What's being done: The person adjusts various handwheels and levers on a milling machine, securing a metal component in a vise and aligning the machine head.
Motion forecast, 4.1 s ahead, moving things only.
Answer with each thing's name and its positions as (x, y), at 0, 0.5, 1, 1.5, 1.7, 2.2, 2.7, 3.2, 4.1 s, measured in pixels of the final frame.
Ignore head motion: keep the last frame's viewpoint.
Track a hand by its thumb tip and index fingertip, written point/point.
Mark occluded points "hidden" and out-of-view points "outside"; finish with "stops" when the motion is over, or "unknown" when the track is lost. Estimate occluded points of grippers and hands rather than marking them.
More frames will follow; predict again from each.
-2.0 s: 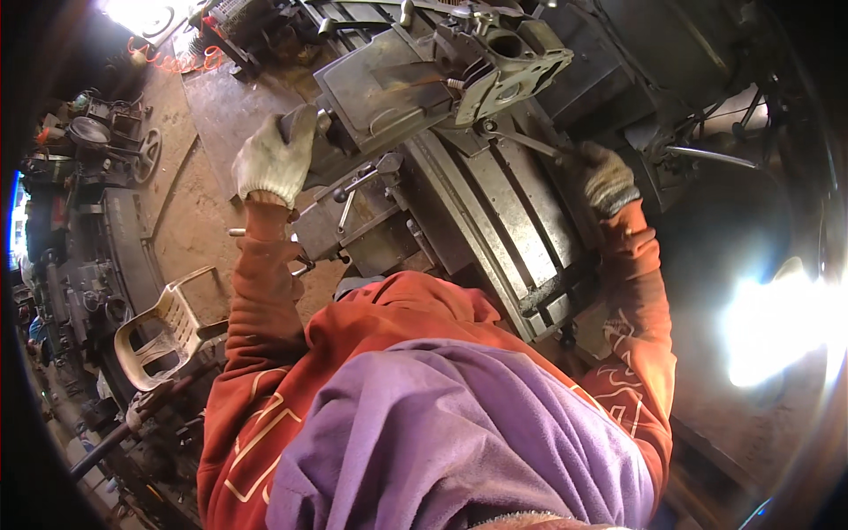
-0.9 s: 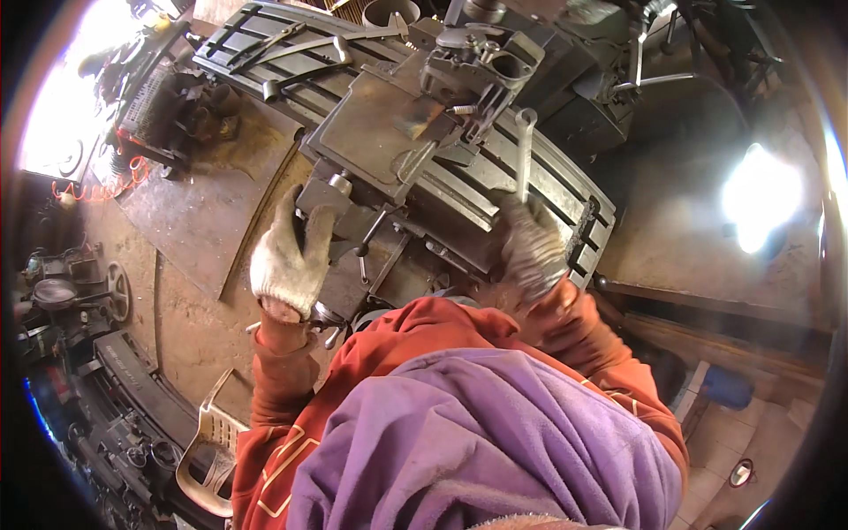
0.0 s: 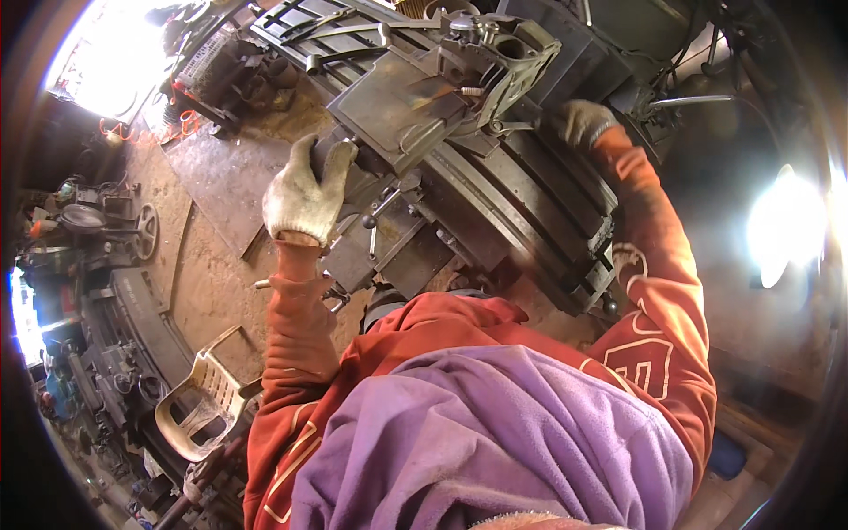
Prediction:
silver combination wrench: (529, 126) (542, 134) (523, 162) (540, 163) (539, 140) (534, 133) (541, 148) (557, 153) (530, 137)
dark vise crank handle with socket: (348, 54) (348, 54) (348, 54) (348, 54) (348, 54) (348, 54) (348, 54) (348, 54) (281, 188)
left hand: (349, 151)/(311, 141) (370, 174)/(326, 135) (384, 173)/(344, 128) (362, 176)/(330, 133) (357, 176)/(323, 136) (358, 170)/(325, 131) (369, 172)/(334, 134) (311, 78)/(301, 70) (276, 206)/(294, 211)
right hand: (552, 123)/(556, 121) (552, 140)/(576, 144) (506, 185)/(535, 192) (558, 163)/(570, 175) (562, 147)/(572, 156) (557, 124)/(568, 132) (555, 147)/(573, 164) (554, 181)/(572, 186) (556, 140)/(564, 141)

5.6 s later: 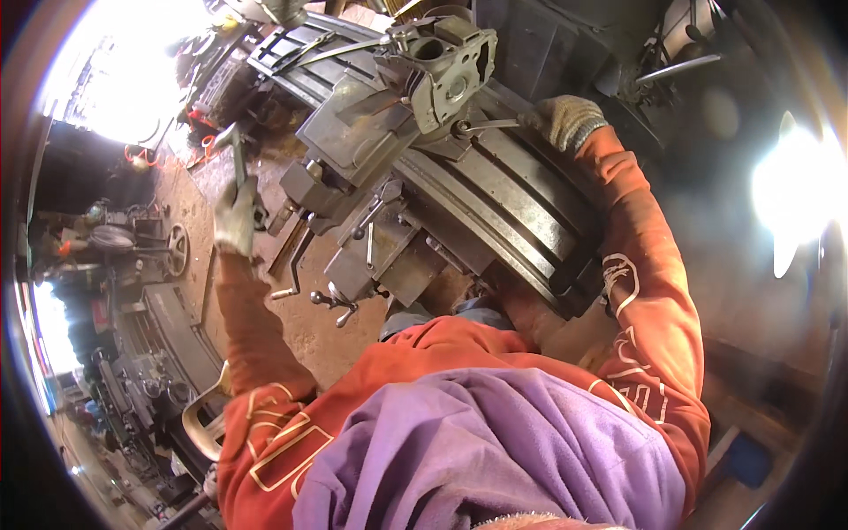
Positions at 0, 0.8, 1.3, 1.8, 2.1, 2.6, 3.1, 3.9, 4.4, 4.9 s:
silver combination wrench: (502, 123) (515, 139) (507, 140) (501, 127) (486, 135) (501, 142) (502, 135) (489, 154) (490, 139) (501, 134)
dark vise crank handle with socket: (240, 166) (350, 67) (345, 72) (339, 78) stops
left hand: (255, 173)/(260, 184) (346, 79)/(337, 67) (505, 236)/(504, 210) (581, 150)/(557, 142) (558, 188)/(541, 174) (580, 179)/(554, 169) (585, 136)/(551, 136) (556, 224)/(534, 202) (576, 150)/(552, 149) (580, 162)/(550, 164)
right hand: (531, 120)/(542, 120) (534, 147)/(549, 150) (538, 160)/(543, 146) (566, 137)/(577, 141) (530, 168)/(563, 176) (545, 178)/(568, 171) (558, 140)/(569, 135) (525, 216)/(549, 213) (549, 158)/(563, 156) (568, 165)/(587, 173)

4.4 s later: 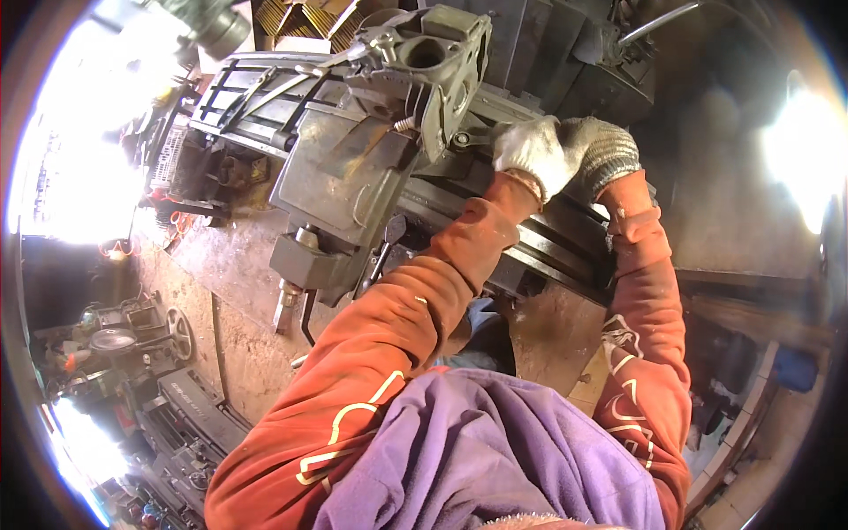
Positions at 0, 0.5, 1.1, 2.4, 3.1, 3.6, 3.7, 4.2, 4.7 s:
left hand: (588, 134)/(558, 137) (601, 149)/(559, 153) (603, 163)/(566, 155) (603, 161)/(561, 162) (580, 225)/(551, 204) (590, 124)/(552, 120) (582, 107)/(545, 105) (591, 132)/(558, 125) (595, 115)/(558, 122)
right hand: (555, 147)/(566, 140) (577, 150)/(595, 153) (564, 174)/(579, 161) (576, 164)/(587, 155) (537, 209)/(558, 201) (555, 137)/(558, 122) (553, 127)/(557, 109) (559, 144)/(570, 131) (568, 133)/(571, 123)

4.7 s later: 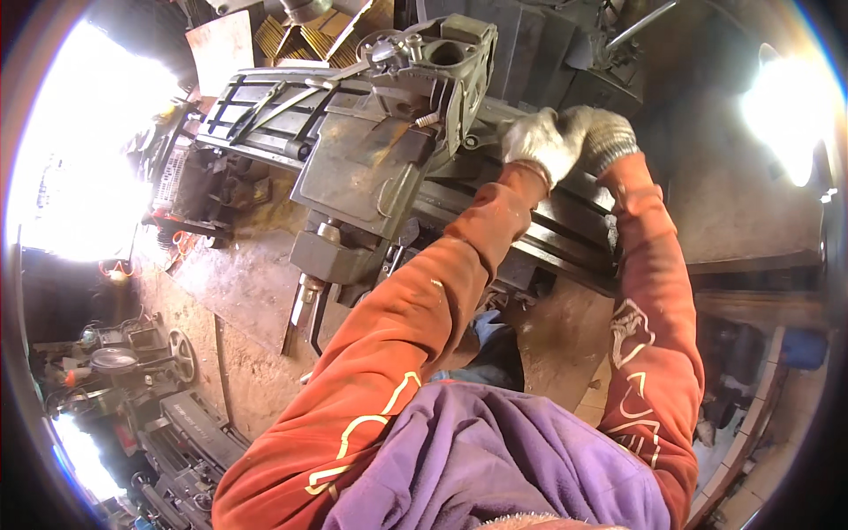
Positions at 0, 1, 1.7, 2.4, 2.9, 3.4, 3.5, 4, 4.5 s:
silver combination wrench: (494, 140) (495, 131) (504, 134) (513, 144) (510, 150) (490, 141) (492, 137) (494, 149) (505, 133)
left hand: (586, 115)/(553, 127) (594, 120)/(553, 125) (603, 154)/(562, 146) (603, 177)/(566, 163) (605, 179)/(566, 169) (582, 116)/(547, 121) (583, 116)/(548, 120) (596, 160)/(560, 149) (604, 131)/(563, 135)
right hand: (562, 137)/(564, 128) (569, 123)/(580, 126) (573, 148)/(588, 149) (571, 176)/(583, 171) (572, 175)/(582, 169) (549, 131)/(557, 122) (552, 135)/(559, 123) (557, 163)/(572, 155) (575, 136)/(588, 137)

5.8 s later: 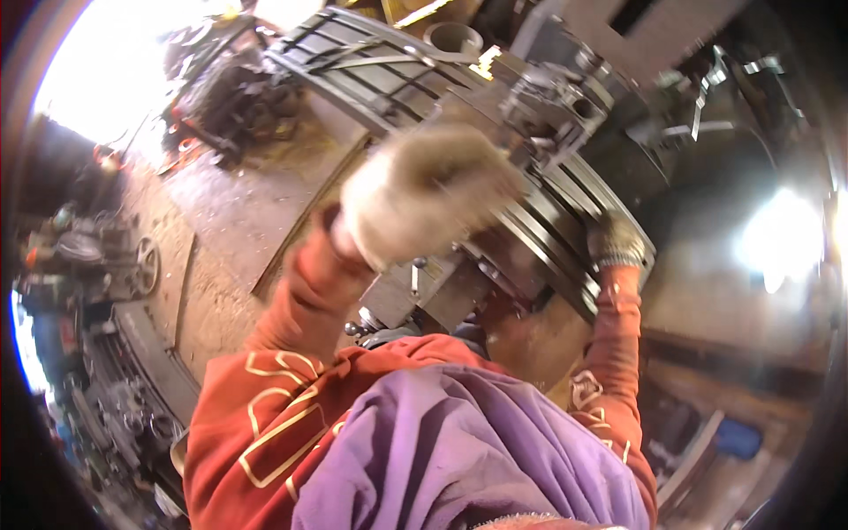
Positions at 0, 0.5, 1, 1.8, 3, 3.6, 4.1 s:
silver combination wrench: (572, 193) (572, 181) (572, 194) (391, 76) (441, 108) (421, 83) (402, 62)
left hand: (510, 190)/(512, 180) (647, 231)/(615, 211) (629, 258)/(611, 226) (391, 118)/(391, 130) (421, 118)/(420, 115) (337, 99)/(341, 88) (380, 85)/(385, 73)
right hand: (597, 221)/(606, 225) (623, 211)/(625, 223) (607, 242)/(616, 231) (543, 254)/(573, 243) (574, 246)/(578, 248) (564, 241)/(572, 243) (565, 241)/(569, 244)

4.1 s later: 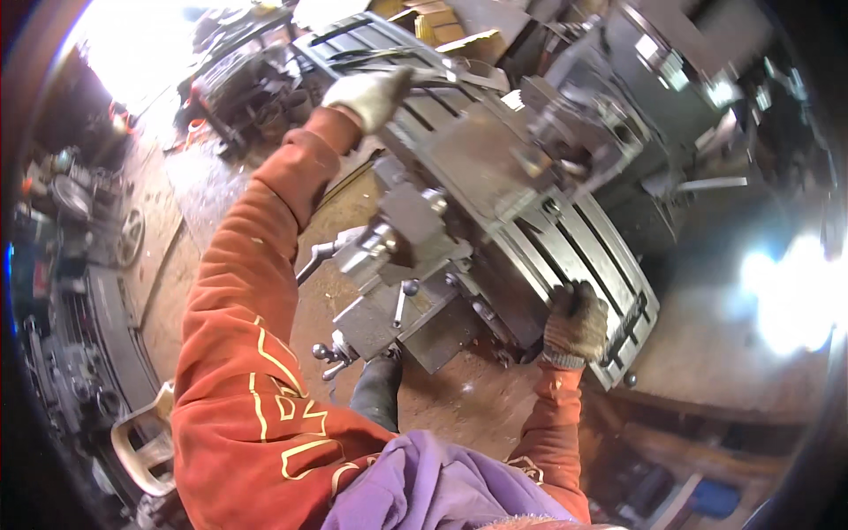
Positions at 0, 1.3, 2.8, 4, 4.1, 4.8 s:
silver combination wrench: (421, 78) hidden (556, 309) (574, 205) (563, 206) (564, 213)
left hand: (394, 97)/(401, 87) (340, 132)/(347, 118) (563, 324)/(576, 333) (622, 242)/(606, 238) (633, 236)/(616, 230) (634, 267)/(605, 242)
right hand: (568, 286)/(570, 290) (559, 281)/(570, 288) (538, 356)/(530, 341) (595, 249)/(605, 234) (601, 243)/(615, 237) (603, 255)/(615, 251)

